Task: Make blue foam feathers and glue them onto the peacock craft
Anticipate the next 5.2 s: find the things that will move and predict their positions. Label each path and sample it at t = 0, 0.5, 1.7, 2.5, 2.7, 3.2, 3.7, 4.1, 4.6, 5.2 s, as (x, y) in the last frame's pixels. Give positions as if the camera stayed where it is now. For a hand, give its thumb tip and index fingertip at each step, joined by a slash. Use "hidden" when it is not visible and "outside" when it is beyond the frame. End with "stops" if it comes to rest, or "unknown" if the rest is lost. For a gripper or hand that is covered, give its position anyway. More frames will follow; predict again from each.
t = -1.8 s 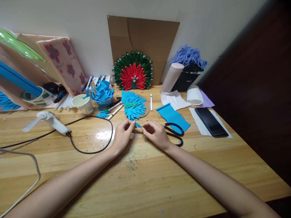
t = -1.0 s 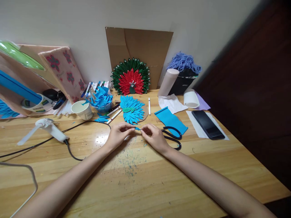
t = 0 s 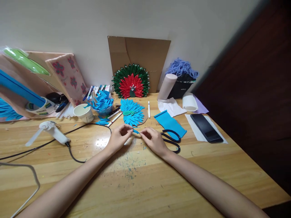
small blue foam feather: (136, 131) (133, 131) (115, 126) stops
blue peacock craft: (133, 113) (133, 113) (139, 110) (122, 147) (121, 145) (130, 157) (134, 158) (129, 158) (130, 159) (128, 154)
black scissors: (170, 139) (170, 139) (158, 134) (167, 130) stops
left hand: (134, 131)/(133, 130) (130, 128)/(129, 127) (135, 108)/(131, 109) (116, 152)/(116, 145) (117, 154)/(116, 146) (110, 150)/(114, 145) (115, 156)/(116, 152) (113, 154)/(112, 153) (114, 155)/(113, 154) (113, 154)/(111, 151)
right hand: (142, 134)/(141, 135) (141, 133)/(139, 135) (163, 138)/(162, 133) (154, 131)/(153, 133) (146, 134)/(141, 135) (148, 137)/(144, 142) (147, 137)/(145, 133) (154, 132)/(152, 132) (153, 132)/(151, 133) (151, 135)/(153, 132)

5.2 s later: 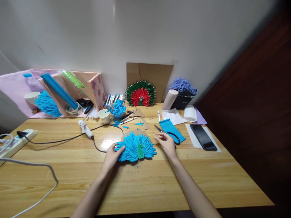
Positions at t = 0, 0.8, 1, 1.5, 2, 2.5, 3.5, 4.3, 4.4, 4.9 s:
white hot glue gun: (85, 128) (85, 128) (85, 128) (85, 128) (85, 128) (85, 128) (92, 124) (146, 129) (144, 130) (143, 130)
left hand: (126, 146)/(124, 145) (124, 144)/(122, 144) (123, 144)/(122, 144) (118, 142)/(116, 136) unknown
right hand: (154, 137)/(156, 135) (157, 134)/(157, 133) (155, 135)/(153, 134) (153, 137)/(151, 135) (155, 138)/(153, 136) (122, 139)/(118, 139) (93, 140)/(94, 133) (141, 136)/(137, 140) (140, 137)/(136, 140) (140, 137)/(137, 135)

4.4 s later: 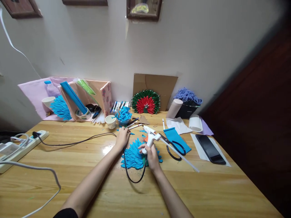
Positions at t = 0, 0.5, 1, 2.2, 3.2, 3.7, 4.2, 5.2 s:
small blue foam feather: (132, 134) (130, 133) (131, 131) (135, 135) (127, 135) (71, 143) (84, 145) (145, 142)
white hot glue gun: (150, 137) (150, 138) (148, 140) (147, 142) (147, 140) (86, 135) (79, 136) (79, 136)
left hand: (130, 133)/(130, 134) (128, 131)/(129, 131) (130, 131)/(130, 132) (133, 133)/(132, 135) (125, 135)/(125, 135) (61, 149)/(64, 144) (72, 152)/(75, 145) (147, 143)/(147, 142)
right hand: (146, 144)/(141, 147) (146, 144)/(143, 142) (144, 145)/(141, 145) (144, 145)/(143, 152) (144, 142)/(141, 146) (75, 145)/(79, 141) (88, 149)/(87, 147) (149, 142)/(148, 142)

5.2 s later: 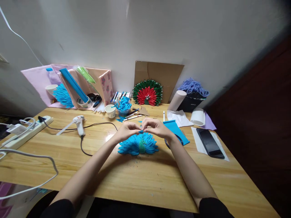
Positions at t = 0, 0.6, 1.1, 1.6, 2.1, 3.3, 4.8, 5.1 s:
small blue foam feather: (141, 131) (147, 130) (150, 129) (144, 136) (142, 137) (139, 137) (137, 140) (137, 140)
blue peacock craft: (139, 144) (139, 142) (134, 147) (135, 153) stops
left hand: (142, 131)/(142, 131) (128, 131)/(127, 135) (129, 131)/(126, 134) (137, 139)/(139, 138) (137, 139)/(138, 141) (138, 140)/(137, 140) (129, 135)/(131, 135) (129, 135)/(131, 135)
right hand: (144, 131)/(142, 131) (149, 133)/(149, 134) (151, 133)/(152, 132) (147, 135)/(145, 134) (144, 135)/(143, 135) (138, 138)/(138, 135) stops

